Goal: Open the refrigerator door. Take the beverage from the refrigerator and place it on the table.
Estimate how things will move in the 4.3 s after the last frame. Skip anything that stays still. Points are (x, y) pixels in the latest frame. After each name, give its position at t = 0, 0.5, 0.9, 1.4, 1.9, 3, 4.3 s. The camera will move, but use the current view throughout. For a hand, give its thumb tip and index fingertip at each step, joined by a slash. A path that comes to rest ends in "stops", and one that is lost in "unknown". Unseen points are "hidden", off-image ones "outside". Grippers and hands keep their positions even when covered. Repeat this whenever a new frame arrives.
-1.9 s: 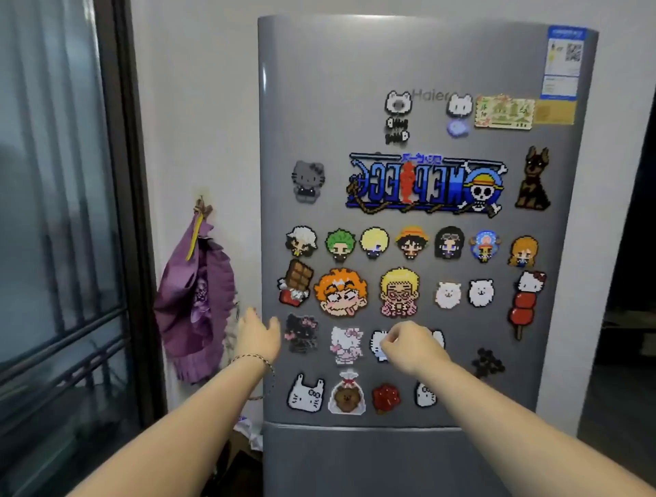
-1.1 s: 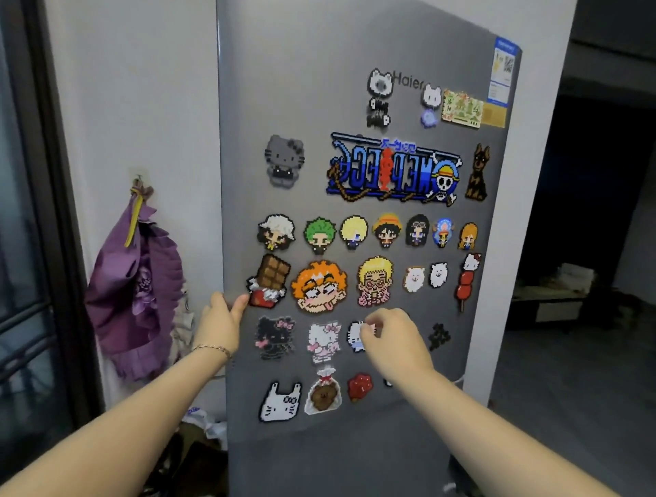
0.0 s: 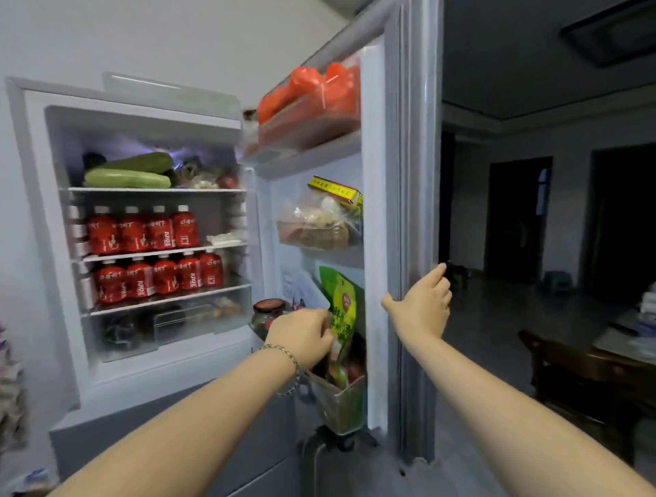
gray refrigerator door with magnets: (343, 236) (367, 228) stops
red juice bottle with white cap: (132, 232) (132, 232) (132, 232) (132, 232) (138, 227) (157, 226) (129, 221)
red juice bottle with white cap: (160, 231) (160, 231) (160, 231) (160, 231) (165, 227) (177, 230) (156, 231)
left hand: (330, 319)/(324, 323) (318, 310)/(314, 315) (218, 299)/(216, 303) (147, 239)/(142, 227) (151, 221)/(145, 209) (186, 224)/(177, 217) (164, 236)/(152, 214)
right hand: (385, 293)/(447, 263) (377, 285)/(380, 281) (262, 285)/(266, 290) (191, 242)/(196, 236) (152, 226)/(175, 213) (170, 234)/(171, 214) (175, 228)/(173, 207)

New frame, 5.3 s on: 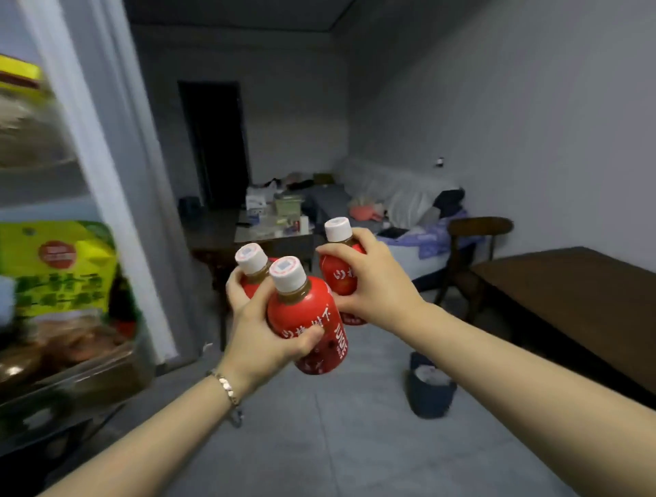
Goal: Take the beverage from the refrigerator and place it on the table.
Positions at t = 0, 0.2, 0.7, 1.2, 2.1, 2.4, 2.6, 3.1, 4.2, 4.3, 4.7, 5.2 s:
red juice bottle with white cap: (258, 284) (434, 270) (605, 251) outside outside outside outside outside outside outside outside hidden
red juice bottle with white cap: (306, 319) (465, 303) (628, 279) outside outside outside outside outside outside outside outside hidden
red juice bottle with white cap: (344, 271) (512, 263) outside outside outside outside outside outside outside outside outside hidden
left hand: (323, 337)/(300, 274) (490, 314)/(459, 263) (646, 285)/(630, 257) outside outside outside outside outside outside outside outside (549, 222)/(540, 227)
right hand: (319, 295)/(315, 246) (468, 286)/(465, 243) (635, 280)/(643, 255) outside outside outside outside outside outside outside outside (569, 229)/(563, 230)

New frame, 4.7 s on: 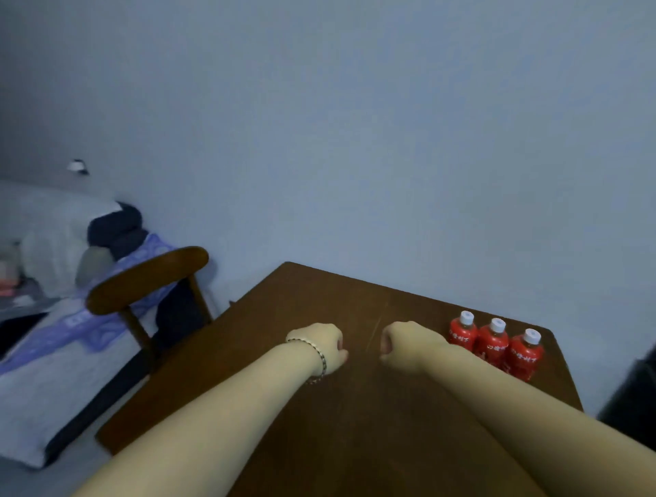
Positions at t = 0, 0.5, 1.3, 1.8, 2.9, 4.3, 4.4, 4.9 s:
left hand: (348, 344)/(340, 344) outside unknown
right hand: (381, 352)/(382, 349) outside unknown

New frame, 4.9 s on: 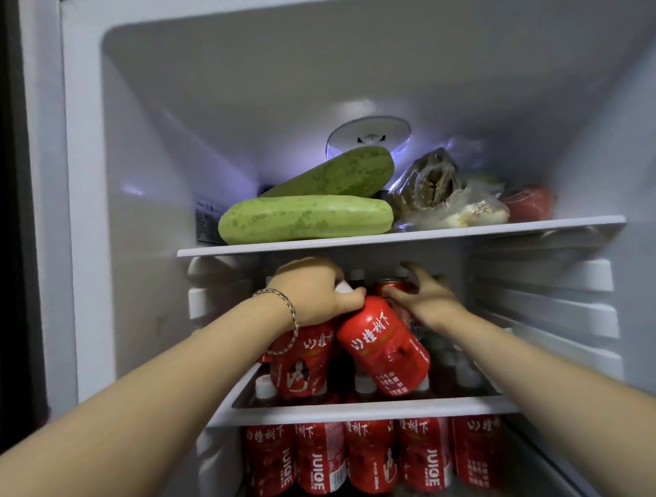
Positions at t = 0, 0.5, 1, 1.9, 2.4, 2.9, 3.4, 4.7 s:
red juice bottle with white cap: (300, 350) (298, 350) (269, 383) hidden hidden hidden hidden hidden
red drink can with silver top: (398, 303) (391, 302) (445, 317) hidden hidden hidden hidden hidden
left hand: (367, 287)/(331, 298) (364, 288)/(351, 290) (386, 287)/(341, 288) unknown
right hand: (382, 287)/(399, 261) (370, 306)/(392, 278) (410, 323)/(443, 267) unknown

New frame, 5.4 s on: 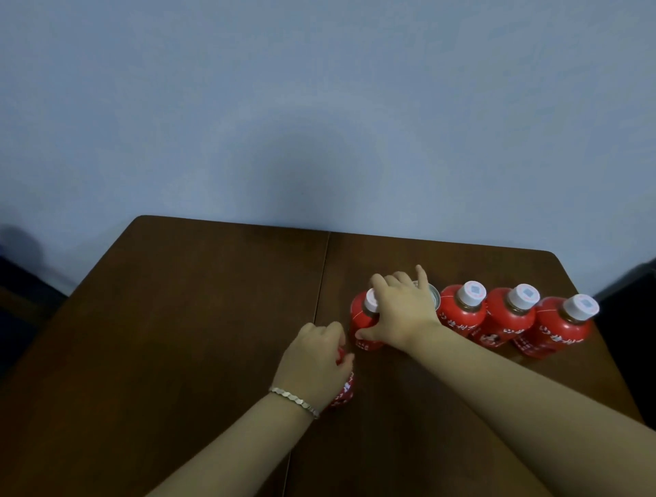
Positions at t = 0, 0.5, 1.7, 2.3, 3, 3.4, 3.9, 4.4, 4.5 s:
red juice bottle with white cap: (339, 379) (361, 355) (389, 353) (389, 353) hidden hidden hidden hidden hidden
red juice bottle with white cap: (367, 319) (387, 309) (387, 309) (387, 309) hidden hidden hidden hidden hidden
red drink can with silver top: (426, 304) (415, 312) (426, 304) (426, 304) hidden hidden hidden hidden hidden
left hand: (355, 340)/(349, 331) (392, 362)/(352, 310) (372, 381)/(336, 340) unknown
right hand: (351, 328)/(367, 280) (404, 336)/(401, 274) (415, 374)/(410, 362) unknown

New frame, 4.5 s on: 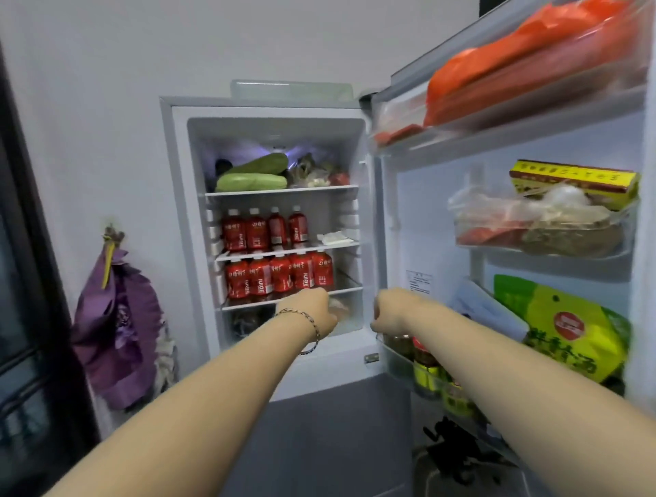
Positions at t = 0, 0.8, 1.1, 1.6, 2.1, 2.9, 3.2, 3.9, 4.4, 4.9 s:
red juice bottle with white cap: (234, 232) (234, 232) (233, 232) (234, 231) (251, 233) (240, 223) (247, 231) (414, 307) hidden hidden
red juice bottle with white cap: (257, 231) (257, 231) (257, 233) (257, 236) (266, 238) (260, 235) (271, 250) (461, 363) hidden hidden
red juice bottle with white cap: (298, 226) (298, 226) (299, 228) (301, 231) (287, 233) (284, 233) (295, 236) (532, 330) hidden hidden
left hand: (330, 310)/(326, 311) (264, 229)/(242, 214) (269, 224)/(240, 213) (270, 224)/(246, 217) (279, 230)/(268, 224) (277, 230)/(264, 214) (280, 247)/(268, 224) (443, 385)/(459, 317) unknown
right hand: (374, 320)/(378, 321) (285, 235)/(290, 227) (284, 231)/(289, 219) (286, 230)/(289, 214) (274, 223)/(269, 217) (273, 241)/(271, 218) (282, 244)/(274, 223) (466, 342)/(471, 302) unknown

